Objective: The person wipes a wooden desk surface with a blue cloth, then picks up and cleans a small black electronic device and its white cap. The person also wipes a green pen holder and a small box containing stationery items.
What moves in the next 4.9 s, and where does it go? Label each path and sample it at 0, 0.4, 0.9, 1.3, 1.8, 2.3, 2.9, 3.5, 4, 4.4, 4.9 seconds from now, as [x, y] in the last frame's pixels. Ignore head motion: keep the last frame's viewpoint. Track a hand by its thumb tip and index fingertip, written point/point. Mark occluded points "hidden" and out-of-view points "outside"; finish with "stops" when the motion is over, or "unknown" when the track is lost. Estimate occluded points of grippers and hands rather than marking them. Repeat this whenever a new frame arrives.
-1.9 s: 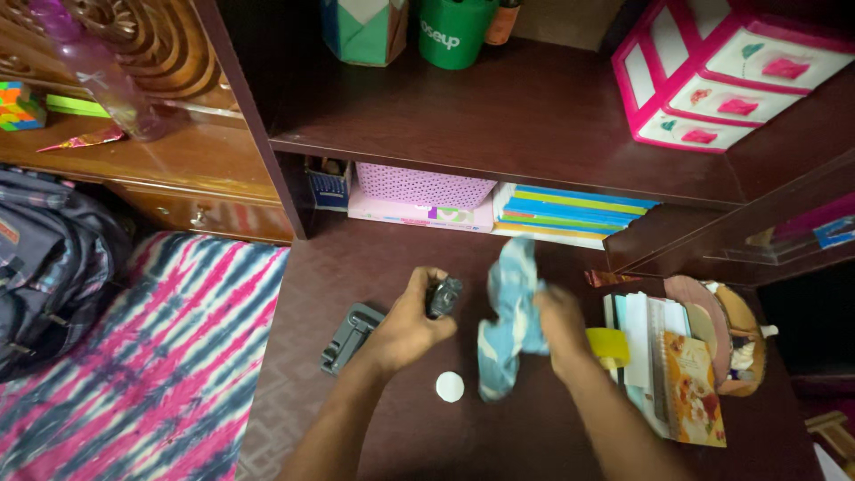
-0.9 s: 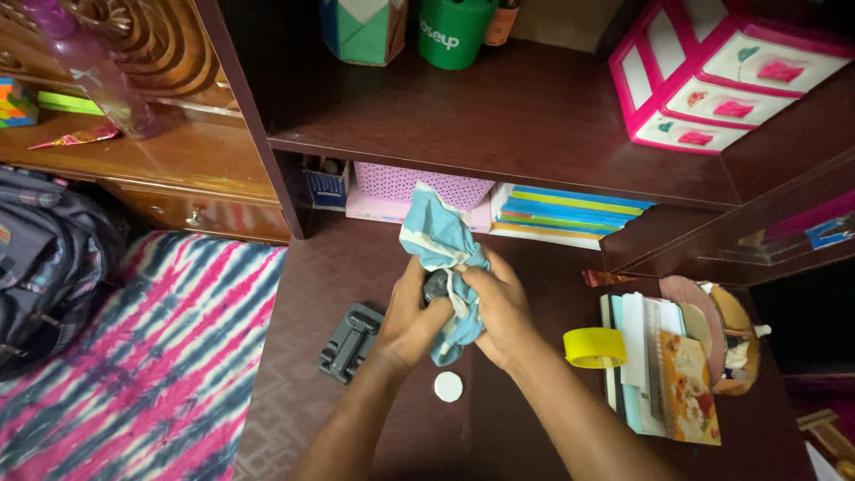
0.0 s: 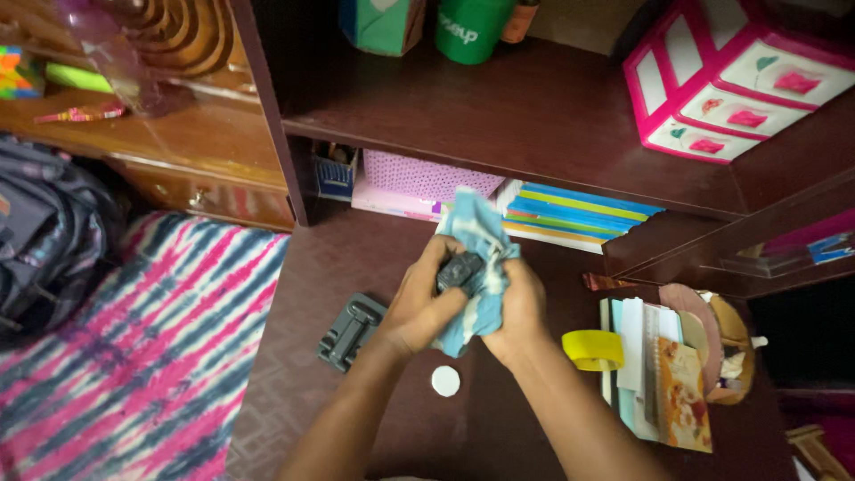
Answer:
blue and white cloth: [480, 267] [504, 265] [480, 282] [471, 286] [464, 290] [463, 262] [462, 283] [467, 284] [467, 293] [465, 288] [475, 278]
small black device: [458, 271] [459, 266] [448, 258] [450, 260] [443, 263] [441, 256] [443, 260] [450, 262] [453, 265] [456, 268] [460, 270]
left hand: [459, 295]/[463, 258] [483, 285]/[465, 241] [485, 275]/[441, 236] [491, 277]/[450, 229] [482, 279]/[446, 242] [481, 265]/[450, 228] [487, 277]/[454, 235] [484, 269]/[451, 241] [476, 275]/[454, 249] [478, 290]/[456, 248] [492, 291]/[458, 254]
right hand: [505, 256]/[483, 243] [533, 237]/[506, 224] [504, 240]/[472, 238] [478, 259]/[464, 255] [461, 274]/[449, 257] [465, 266]/[459, 252] [472, 264]/[459, 255] [471, 259]/[462, 244] [460, 249]/[455, 249] [466, 251]/[456, 242] [482, 266]/[476, 240]

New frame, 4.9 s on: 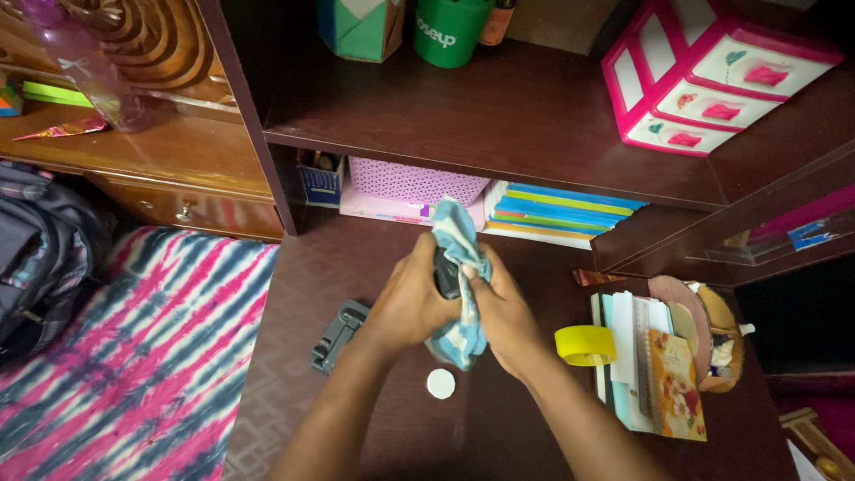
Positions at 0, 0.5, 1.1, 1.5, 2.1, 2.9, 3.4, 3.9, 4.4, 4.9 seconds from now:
blue and white cloth: [462, 281] [488, 293] [437, 300] [452, 286] [432, 283] [475, 298] [451, 305] [450, 297] [462, 297] [472, 323]
small black device: [446, 274] [426, 286] [415, 287] [416, 281] [418, 271] [439, 279] [423, 283] [426, 288] [441, 282] [449, 298]
left hand: [479, 294]/[444, 258] [417, 243]/[433, 254] [406, 248]/[437, 270] [425, 242]/[445, 262] [397, 231]/[418, 252] [410, 248]/[445, 262] [390, 251]/[433, 265] [419, 241]/[448, 255] [436, 241]/[462, 257] [442, 260]/[449, 280]
right hand: [469, 269]/[463, 243] [510, 246]/[493, 242] [422, 292]/[424, 272] [450, 254]/[459, 259] [426, 276]/[429, 251] [517, 241]/[487, 241] [459, 274]/[448, 261] [434, 279]/[434, 262] [451, 274]/[450, 246] [475, 278]/[473, 272]

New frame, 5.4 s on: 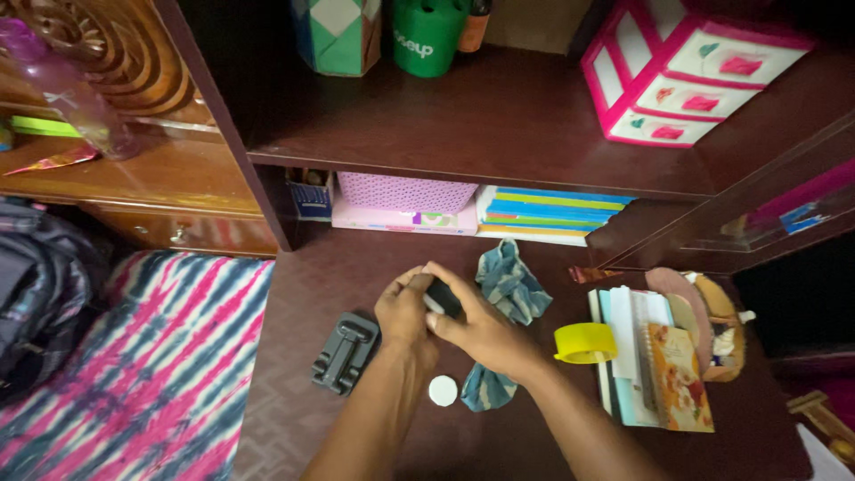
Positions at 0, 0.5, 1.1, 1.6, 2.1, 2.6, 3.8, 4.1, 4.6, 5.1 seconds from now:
small black device: [442, 298] [417, 339] [380, 358] [340, 354] stops
dark grey folding phone stand: [346, 353] [346, 353] [316, 343] [305, 345] [313, 346] [320, 347] [314, 351] [320, 351] [313, 352] [307, 352]
round white cap: [444, 390] [444, 390] [444, 390] [444, 390] [433, 381] [415, 395] [305, 335] [314, 336] stops
left hand: [425, 269]/[426, 267] [380, 291]/[391, 314] [335, 366]/[297, 340] [307, 360]/[290, 336] [331, 315]/[312, 295] [297, 334]/[291, 333] [314, 350]/[298, 312] [317, 354]/[307, 314] [311, 306]/[289, 276] [359, 236]/[347, 224]
right hand: [429, 320]/[431, 267] [404, 354]/[408, 349] [387, 350]/[392, 349] [338, 349]/[359, 349] [431, 395]/[448, 370] [418, 405]/[417, 371] [370, 307]/[365, 306] [391, 308]/[387, 303] [470, 208]/[457, 200] [486, 56]/[506, 25]

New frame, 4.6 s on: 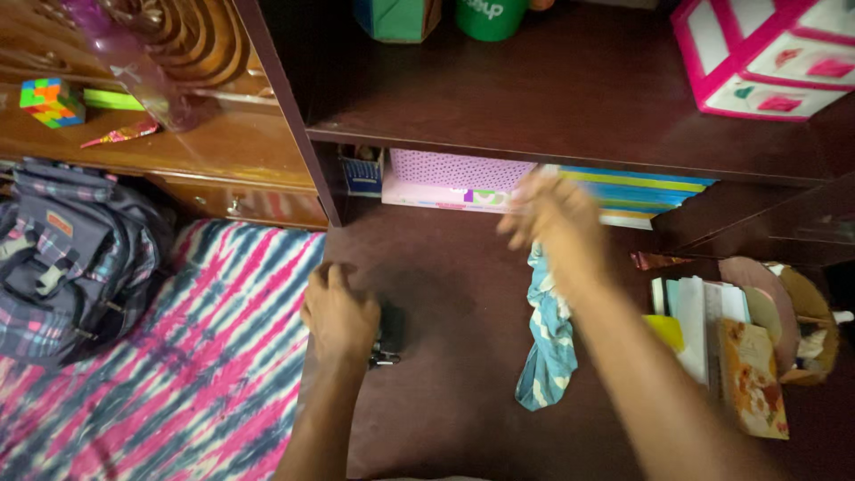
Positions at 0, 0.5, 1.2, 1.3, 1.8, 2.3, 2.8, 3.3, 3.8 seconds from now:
blue and white cloth: [548, 334] [548, 334] [548, 334] [548, 334] [548, 334] [557, 307] [519, 312] [571, 279] [548, 313]
brown medicine bottle with white lid: outside outside [570, 7] [585, 25] [525, 213] [502, 274] [525, 241] [556, 278] [550, 286]
left hand: [366, 293]/[345, 263] [417, 225]/[405, 212] [450, 209]/[450, 199] [461, 214]/[460, 204] [538, 234]/[523, 222] [479, 230]/[507, 259] [501, 224]/[533, 239] [521, 217]/[546, 236] [553, 231]/[538, 226]
right hand: [538, 198]/[525, 189] [564, 26]/outside [559, 29]/outside [570, 66]/[597, 21] [530, 261]/[538, 217] [537, 360]/[532, 316] [519, 268]/[529, 234] [563, 231]/[548, 231] [548, 261]/[531, 255]

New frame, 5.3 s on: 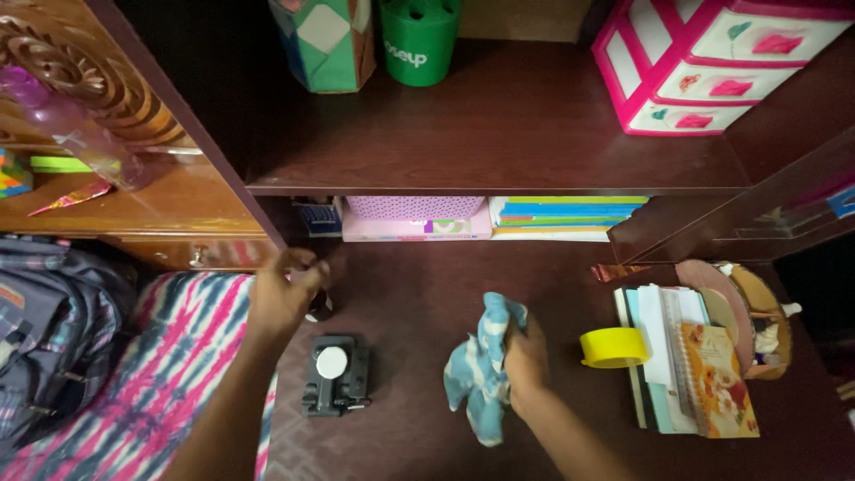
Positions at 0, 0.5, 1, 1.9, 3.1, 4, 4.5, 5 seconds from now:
blue and white cloth: [485, 367] [467, 389] [481, 379] [469, 409] [521, 430] stops
green pen holder: [419, 41] [419, 41] [433, 31] [467, 162] [451, 365] [458, 401] stops
bunch of pens: hidden hidden hidden [470, 131] [455, 343] [471, 340] [473, 336] [474, 322]
left hand: [317, 266]/[309, 259] [432, 141]/[416, 94] [431, 57]/outside [458, 216]/[445, 188] [453, 373]/[424, 320] [466, 368]/[462, 328] [461, 349]/[461, 320] [471, 331]/[464, 309]
right hand: [504, 316]/[497, 314] [473, 360]/[486, 327] [482, 348]/[493, 324] [477, 391]/[466, 347] [462, 377]/[479, 309] [469, 349]/[461, 317] [466, 342]/[471, 329] [473, 328]/[476, 313]

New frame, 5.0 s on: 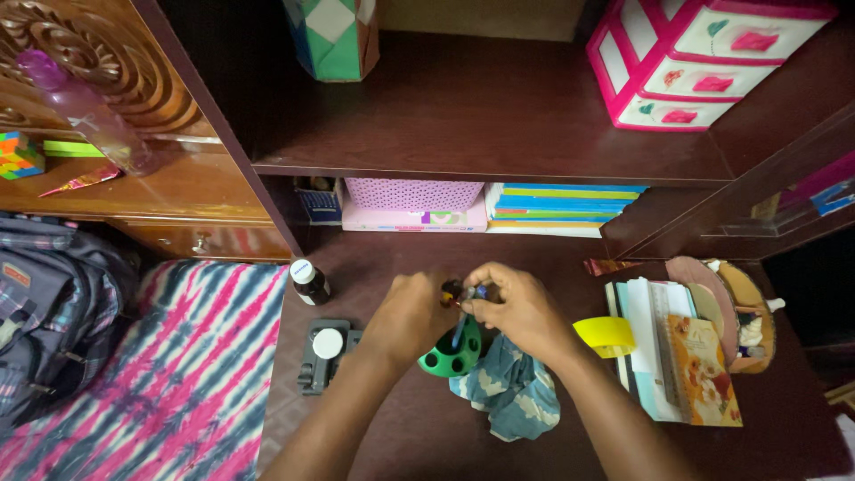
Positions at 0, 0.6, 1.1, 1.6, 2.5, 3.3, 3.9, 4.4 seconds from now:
blue and white cloth: [510, 389] [510, 389] [510, 389] [510, 389] [510, 389] [510, 389] [505, 378] [491, 297]
green pen holder: [450, 347] [450, 347] [450, 347] [450, 347] [450, 347] [450, 347] [446, 321] [460, 320]
bunch of pens: [464, 297] [462, 293] [464, 285] [465, 288] [454, 295] [444, 322] [444, 313] [455, 306]
left hand: [460, 307]/[454, 286] [465, 304]/[461, 277] [467, 290]/[460, 265] [473, 298]/[460, 276] [453, 312]/[446, 285] [422, 327]/[428, 307] [460, 361]/[427, 287] [471, 362]/[450, 273]
right hand: [463, 306]/[466, 292] [470, 293]/[467, 277] [474, 279]/[474, 260] [478, 281]/[474, 261] [468, 289]/[470, 273] [472, 327]/[458, 305] [508, 363]/[504, 335] [479, 293]/[471, 283]

